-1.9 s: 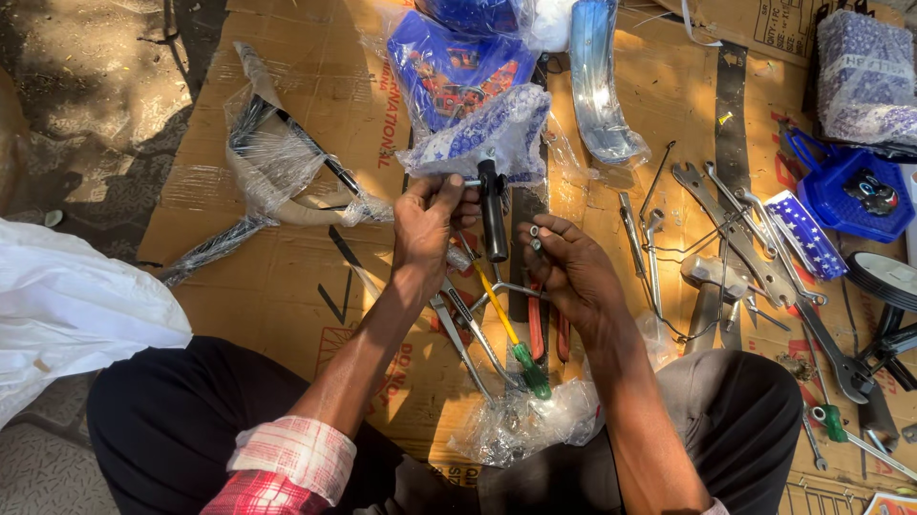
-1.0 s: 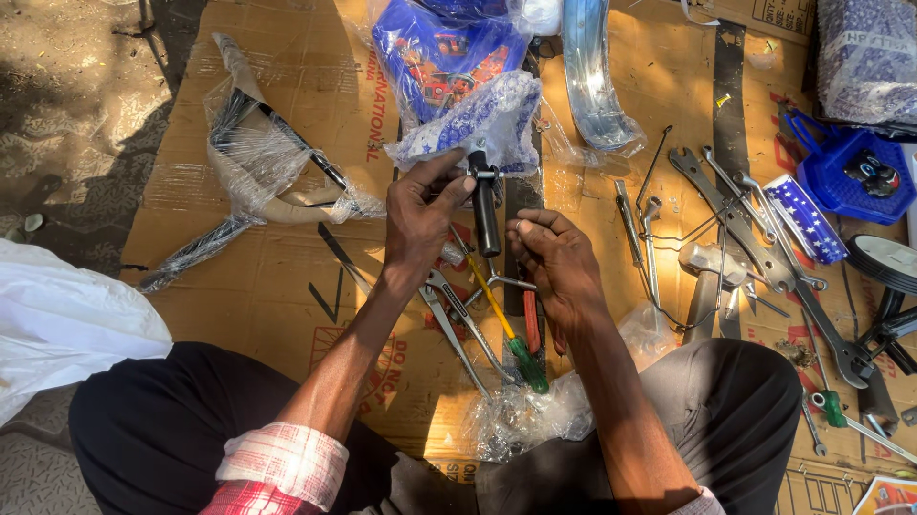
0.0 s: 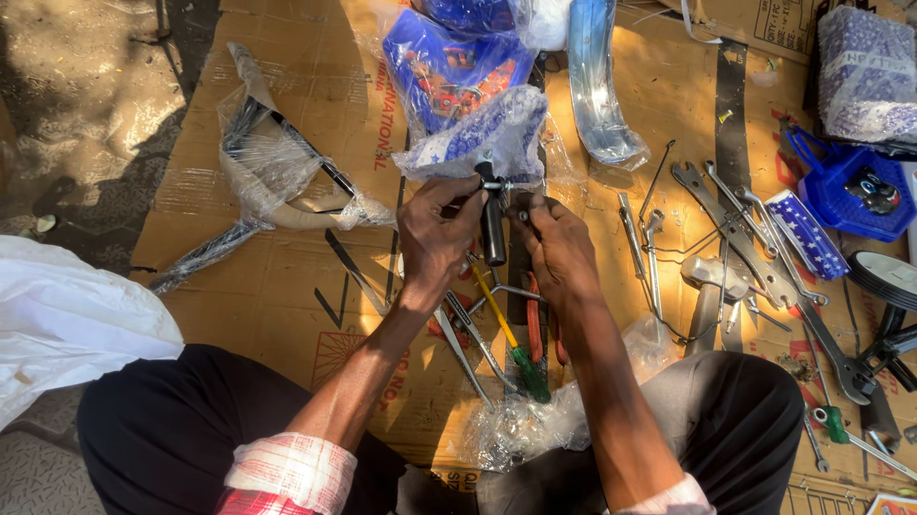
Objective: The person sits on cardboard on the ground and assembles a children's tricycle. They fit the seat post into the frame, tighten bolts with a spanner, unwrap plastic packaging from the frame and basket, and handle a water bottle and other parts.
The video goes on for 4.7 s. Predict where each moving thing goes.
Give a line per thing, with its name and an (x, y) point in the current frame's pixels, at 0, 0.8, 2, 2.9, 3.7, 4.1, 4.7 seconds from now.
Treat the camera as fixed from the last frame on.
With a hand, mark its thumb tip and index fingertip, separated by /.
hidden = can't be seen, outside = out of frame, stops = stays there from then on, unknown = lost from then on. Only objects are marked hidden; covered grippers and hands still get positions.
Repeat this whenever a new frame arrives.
small silver nut: (523, 216) (512, 190) (513, 188) hidden hidden hidden hidden
right hand: (530, 200)/(518, 206) (512, 199)/(515, 185) (547, 176)/(520, 191) (512, 182)/(506, 195) (514, 185)/(509, 208) (508, 174)/(511, 202) (508, 179)/(503, 191)

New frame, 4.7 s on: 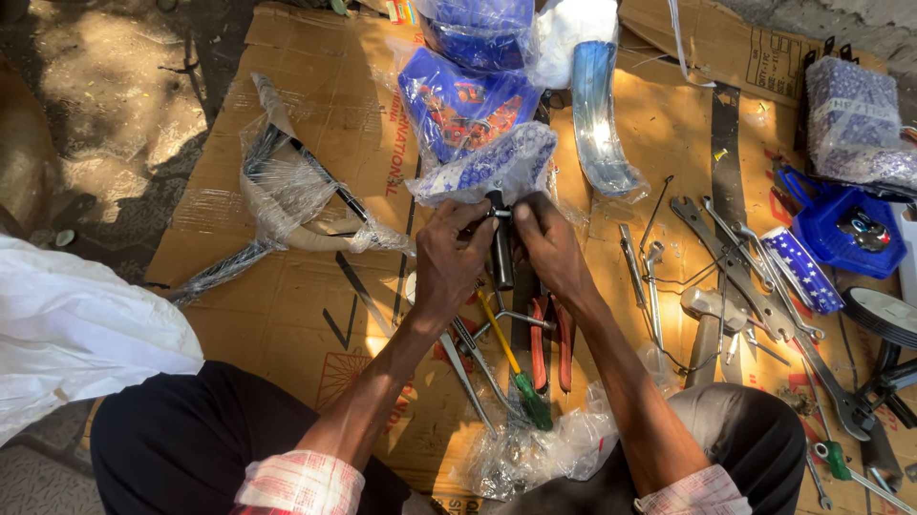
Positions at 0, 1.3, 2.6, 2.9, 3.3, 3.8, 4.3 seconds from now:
plastic-wrapped blue tricycle seat with backrest and black post: (484, 162) (484, 163) hidden hidden (502, 41) (554, 77) (540, 84)
silver offset ring spanner: (781, 285) (781, 285) (781, 285) (781, 285) (783, 285) (888, 197) outside
left hand: (488, 220)/(487, 203) (427, 214)/(422, 165) unknown
right hand: (520, 206)/(514, 217) (519, 209)/(507, 219) outside (778, 291)/(779, 284) (760, 278)/(739, 279) (764, 179)/(746, 158) (712, 75)/(703, 37)

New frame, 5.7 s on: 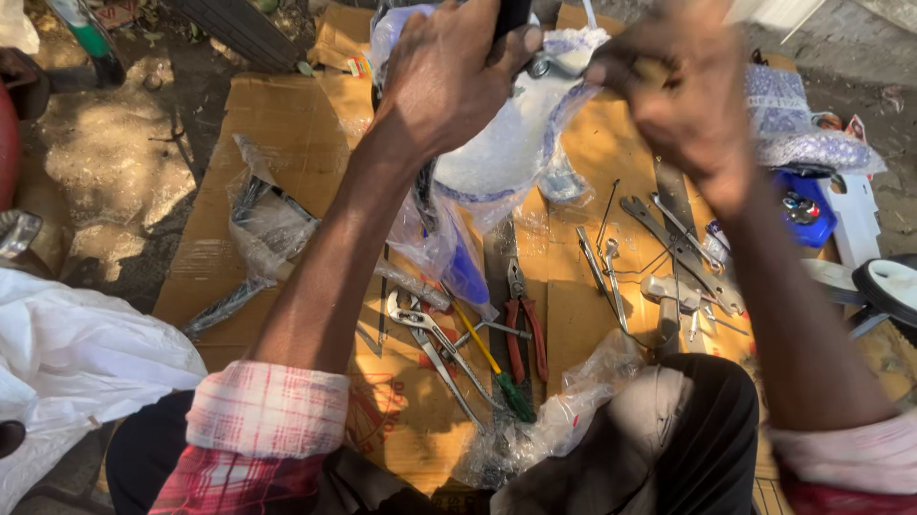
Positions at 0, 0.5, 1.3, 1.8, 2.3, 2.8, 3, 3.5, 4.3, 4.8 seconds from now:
plastic-wrapped blue tricycle seat with backrest and black post: (494, 143) (487, 146) (491, 145) (497, 149) (484, 145) (478, 151) (487, 149) (474, 152) (481, 155) (482, 152)
silver offset ring spanner: (659, 50) (634, 27) (608, 115) (610, 127) (583, 121) (637, 21) (590, 141) (583, 122) (585, 143) (564, 148)
left hand: (538, 31)/(508, 16) (544, 94)/(499, 31) (533, 84)/(498, 50) (538, 85)/(513, 34) (525, 81)/(495, 61) (518, 82)/(486, 64) (524, 96)/(494, 57) (518, 85)/(480, 64) (525, 86)/(484, 58) (523, 92)/(486, 69)
right hand: (585, 74)/(587, 69) (598, 72)/(603, 60) (572, 97)/(568, 99) (571, 108)/(565, 108) (553, 85)/(565, 100) (570, 58)/(590, 51) (571, 115)/(562, 125) (555, 74)/(554, 70) (581, 127)/(576, 145) (553, 119)/(545, 138)

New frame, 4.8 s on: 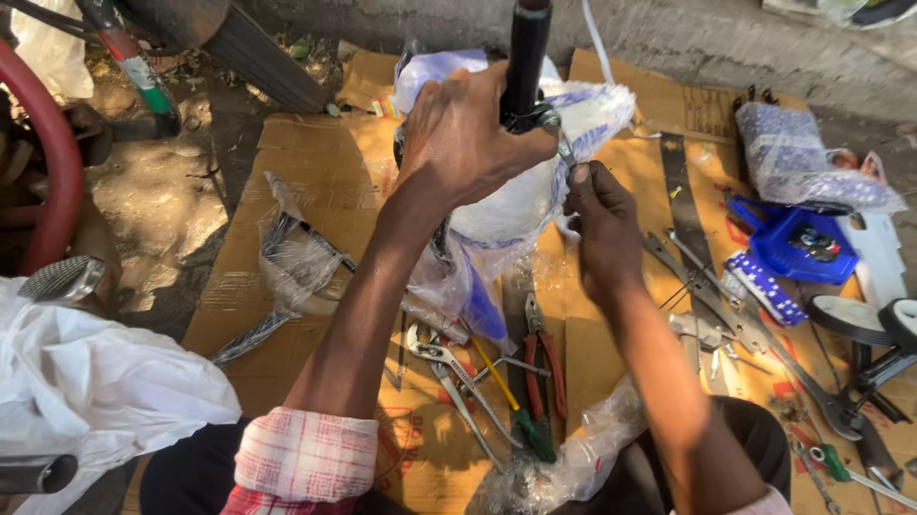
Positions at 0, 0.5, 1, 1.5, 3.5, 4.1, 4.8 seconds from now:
silver offset ring spanner: (585, 193) (636, 125) (627, 77) (657, 132) (578, 320) stops
left hand: (544, 139)/(509, 117) (532, 144)/(505, 123) (541, 135)/(514, 116) (547, 138)/(512, 102) (561, 394)/(566, 398) (510, 220)/(442, 204) (463, 228)/(446, 224)
right hand: (572, 162)/(563, 178) (576, 126)/(583, 124) (645, 98)/(661, 81) (612, 143)/(609, 136) unknown

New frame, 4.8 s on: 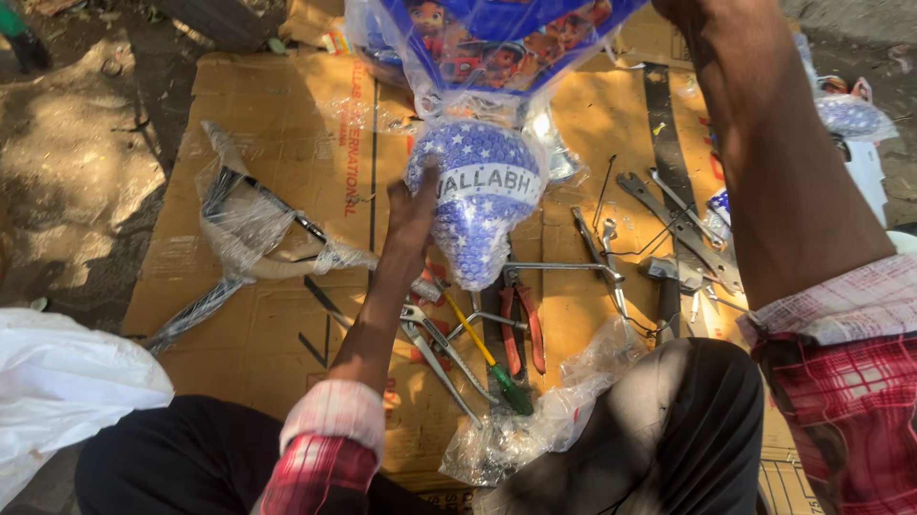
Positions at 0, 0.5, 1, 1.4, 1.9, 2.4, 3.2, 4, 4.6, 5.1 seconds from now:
plastic-wrapped blue tricycle seat with backrest and black post: (480, 150) (437, 87) (436, 124) (444, 118) (453, 116) (433, 118) (432, 121) (436, 125) (442, 130) (451, 122)
silver offset ring spanner: (559, 266) (559, 266) (539, 263) (600, 146) outside outside (579, 9) (565, 65) outside outside
left hand: (430, 173)/(415, 171) (355, 116)/(332, 83) (441, 51)/outside (499, 72)/outside (503, 56)/(452, 7) (459, 41)/(427, 17) (472, 56)/(438, 20) (471, 51)/(444, 11) (480, 51)/(445, 16) (485, 59)/(449, 21)
right hand: (663, 69)/(675, 19) (610, 138)/(599, 125) (518, 262)/(522, 246) (604, 158)/(589, 155) (602, 16)/outside outside (557, 22)/(604, 21) (560, 72)/(580, 88) outside (640, 1)/outside

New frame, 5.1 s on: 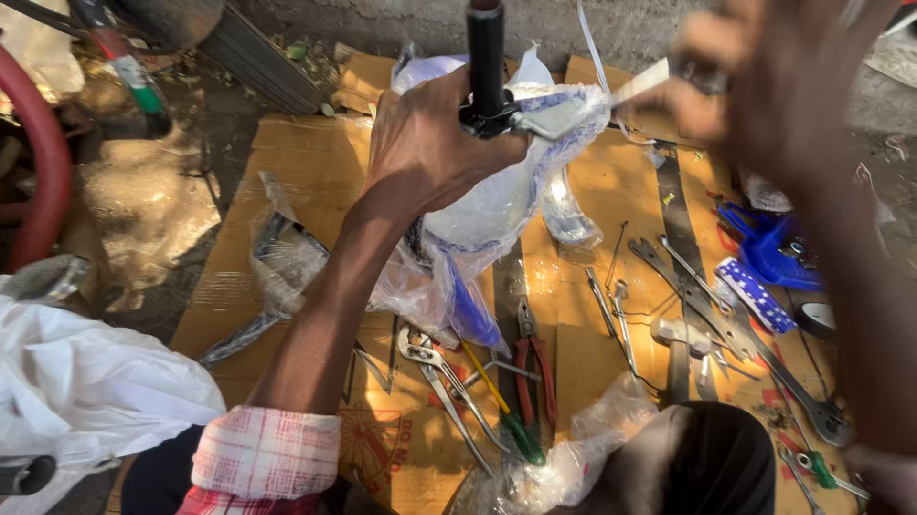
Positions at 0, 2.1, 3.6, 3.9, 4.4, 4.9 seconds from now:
plastic-wrapped blue tricycle seat with backrest and black post: (484, 193) (454, 203) (476, 208) (466, 210) (486, 201) (497, 206)
silver offset ring spanner: (630, 89) (590, 104) (591, 74) (533, 194) (583, 66) (588, 184)
left hand: (518, 146)/(489, 113) (486, 142)/(460, 123) (504, 157)/(471, 141) (497, 154)/(470, 131) (520, 150)/(489, 131) (549, 165)/(506, 128)
right hand: (651, 105)/(694, 72) (591, 96)/(614, 92) (648, 64)/(674, 29) (533, 208)/(528, 233) (644, 64)/(659, 26) (593, 200)/(584, 215)

